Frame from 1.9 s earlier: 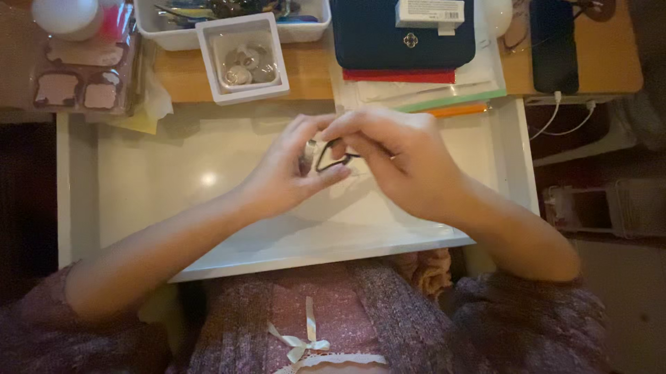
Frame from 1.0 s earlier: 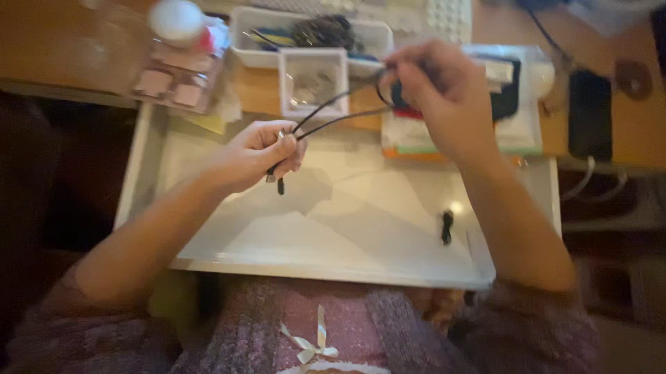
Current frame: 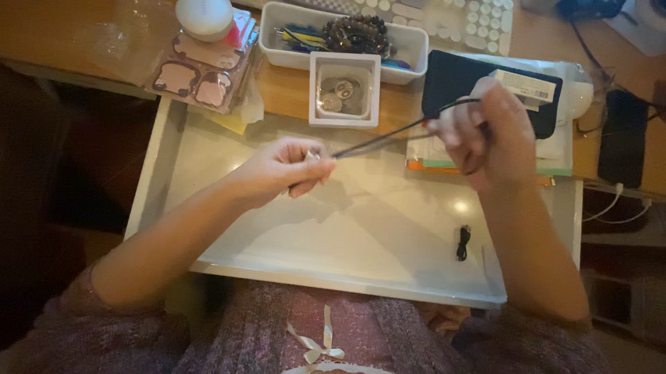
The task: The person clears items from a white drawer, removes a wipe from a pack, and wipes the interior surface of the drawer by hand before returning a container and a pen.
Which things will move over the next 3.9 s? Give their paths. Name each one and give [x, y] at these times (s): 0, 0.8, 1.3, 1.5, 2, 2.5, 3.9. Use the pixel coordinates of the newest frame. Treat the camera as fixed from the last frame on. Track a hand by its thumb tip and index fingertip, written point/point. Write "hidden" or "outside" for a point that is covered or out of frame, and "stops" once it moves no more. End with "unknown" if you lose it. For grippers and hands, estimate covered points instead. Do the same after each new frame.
long black USB cable: [395, 132] [437, 119] [348, 155] [323, 150] [314, 181] [320, 202] [360, 181]
left hand: [330, 166]/[318, 182] [311, 148]/[306, 172] [284, 138]/[284, 167] [280, 125]/[289, 159] [307, 175]/[314, 173] [325, 178]/[335, 164] [348, 215]/[355, 197]
right hand: [499, 91]/[484, 123] [601, 58]/[584, 107] [435, 116]/[433, 115] [348, 194]/[353, 161] [322, 219]/[323, 214] [321, 260]/[327, 247] [347, 183]/[353, 140]

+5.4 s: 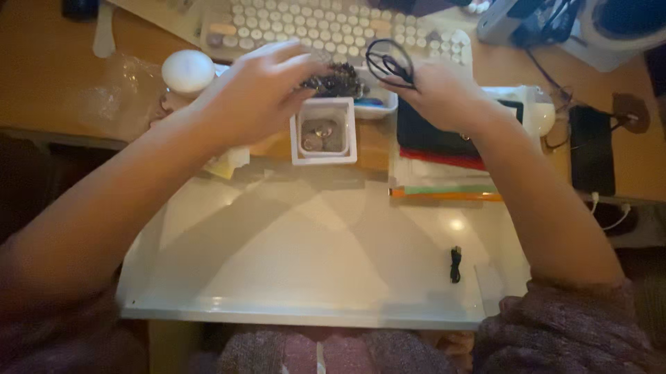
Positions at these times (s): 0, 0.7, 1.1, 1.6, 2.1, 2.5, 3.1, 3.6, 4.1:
long black USB cable: [391, 64] [386, 64] [368, 73] [345, 84] [340, 75] [349, 79] [348, 86] [350, 87] [347, 81]
bunch of dark beaded bracelets: [335, 81] [342, 82] [320, 79] [299, 79] [293, 68] hidden hidden hidden hidden
left hand: [304, 99]/[320, 74] [336, 102]/[364, 87] [322, 103]/[335, 89] [308, 103]/[313, 85] [316, 75]/[325, 54] [319, 101]/[330, 85] [318, 93]/[336, 86] [319, 102]/[331, 93] [316, 91]/[329, 93]
right hand: [383, 81]/[397, 83] [386, 86]/[398, 72] [370, 90]/[371, 67] [376, 89]/[378, 80] [343, 90]/[361, 70] [357, 102]/[358, 60] [373, 83]/[361, 74] [373, 88]/[359, 70] [366, 103]/[356, 92]

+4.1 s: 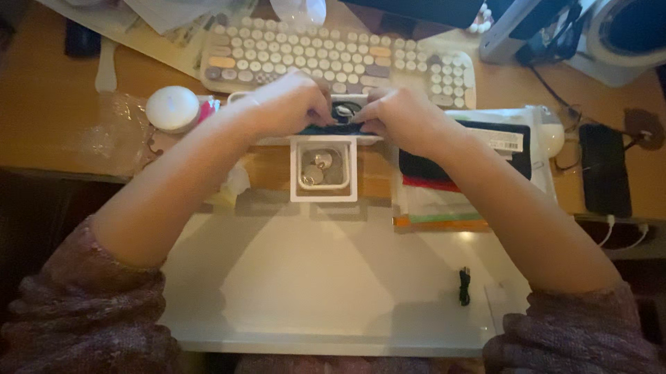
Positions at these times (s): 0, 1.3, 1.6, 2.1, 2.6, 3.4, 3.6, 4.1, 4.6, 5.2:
small bundled black cable: [464, 287] [464, 287] [464, 287] [464, 287] [464, 287] [464, 287] [464, 287] [464, 287] [440, 249] [360, 112]
left hand: [317, 124]/[329, 124] [318, 135]/[324, 118] [316, 130]/[321, 121] [310, 120]/[314, 124] [320, 126]/[322, 118] [314, 136]/[315, 130] [314, 236]/[335, 233] [320, 281]/[340, 278] [316, 282]/[340, 270] [308, 271]/[331, 255]
right hand: [366, 132]/[355, 122] [360, 130]/[357, 120] [356, 134]/[357, 122] [350, 136]/[361, 119] [352, 137]/[356, 117] [424, 158]/[427, 135] [483, 243]/[489, 218] [477, 306]/[479, 283] [438, 261]/[442, 242] [354, 114]/[354, 108]

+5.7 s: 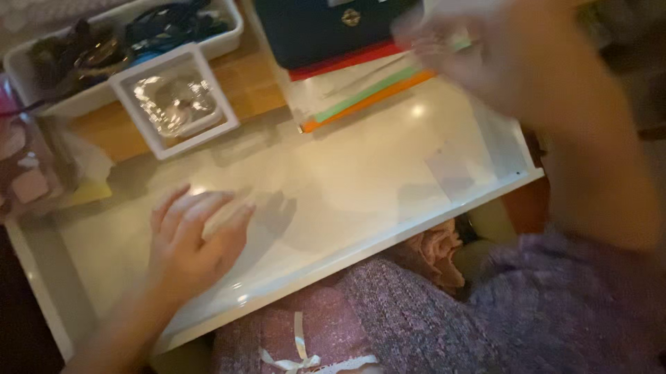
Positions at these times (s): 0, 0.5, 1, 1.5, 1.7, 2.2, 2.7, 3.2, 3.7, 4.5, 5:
small clear plastic bag: [450, 172] [449, 162] [398, 145] outside outside hidden hidden hidden hidden hidden hidden
left hand: [241, 217]/[250, 208] [254, 231]/[274, 208] [246, 224]/[265, 202] [194, 182]/[196, 148] [187, 180]/[191, 142] [188, 175]/[186, 136] [191, 176]/[189, 141] [184, 172]/[176, 145] [234, 198]/[250, 208] stops
right hand: [434, 81]/[438, 49] [447, 182]/[463, 138] [410, 145]/[422, 137] outside outside outside outside [251, 152]/[226, 123] [288, 230]/[282, 230] [292, 223]/[286, 220] [292, 224]/[284, 220]

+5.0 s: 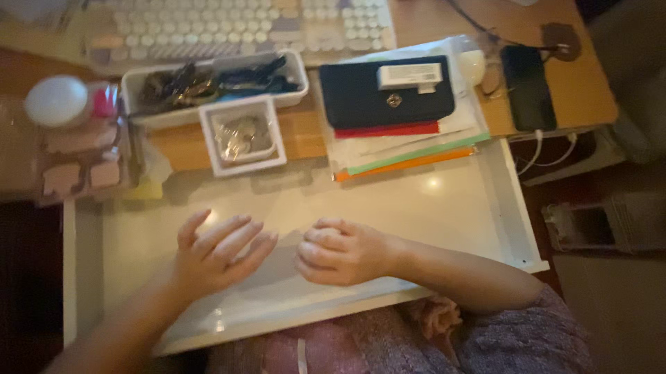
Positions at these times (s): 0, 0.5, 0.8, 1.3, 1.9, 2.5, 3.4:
left hand: [262, 235]/[272, 240] [128, 198]/[132, 198] [169, 267]/[156, 243] [162, 327]/[135, 298] [148, 344]/[131, 305] [170, 332]/[161, 310] [244, 343]/[202, 329]
right hand: [307, 266]/[301, 260] [302, 256]/[285, 229] [297, 272]/[274, 249] [291, 293]/[266, 272] [314, 336]/[278, 317] [325, 292]/[301, 282] [283, 290]/[260, 284]

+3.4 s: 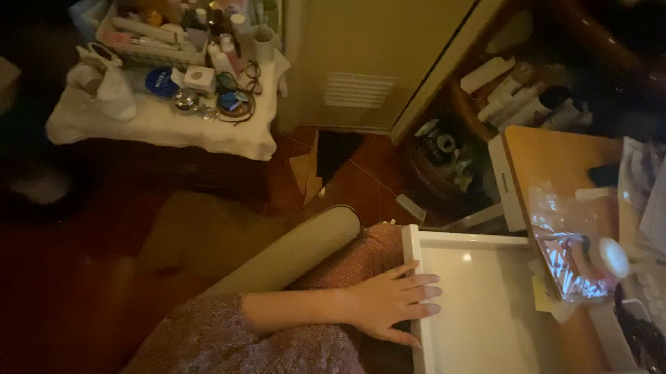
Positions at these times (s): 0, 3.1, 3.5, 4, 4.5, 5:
blue pack of wipes: hidden [19, 2] [19, 2] [19, 2] outside outside
left hand: [417, 347]/[435, 309] [251, 225]/[250, 207] [183, 81]/[165, 49] [133, 7]/outside outside outside
right hand: [411, 373]/[417, 346] [459, 322]/[466, 289] [278, 168]/[269, 101] [223, 125]/[206, 63] [203, 120]/[168, 40] [208, 134]/[179, 61]

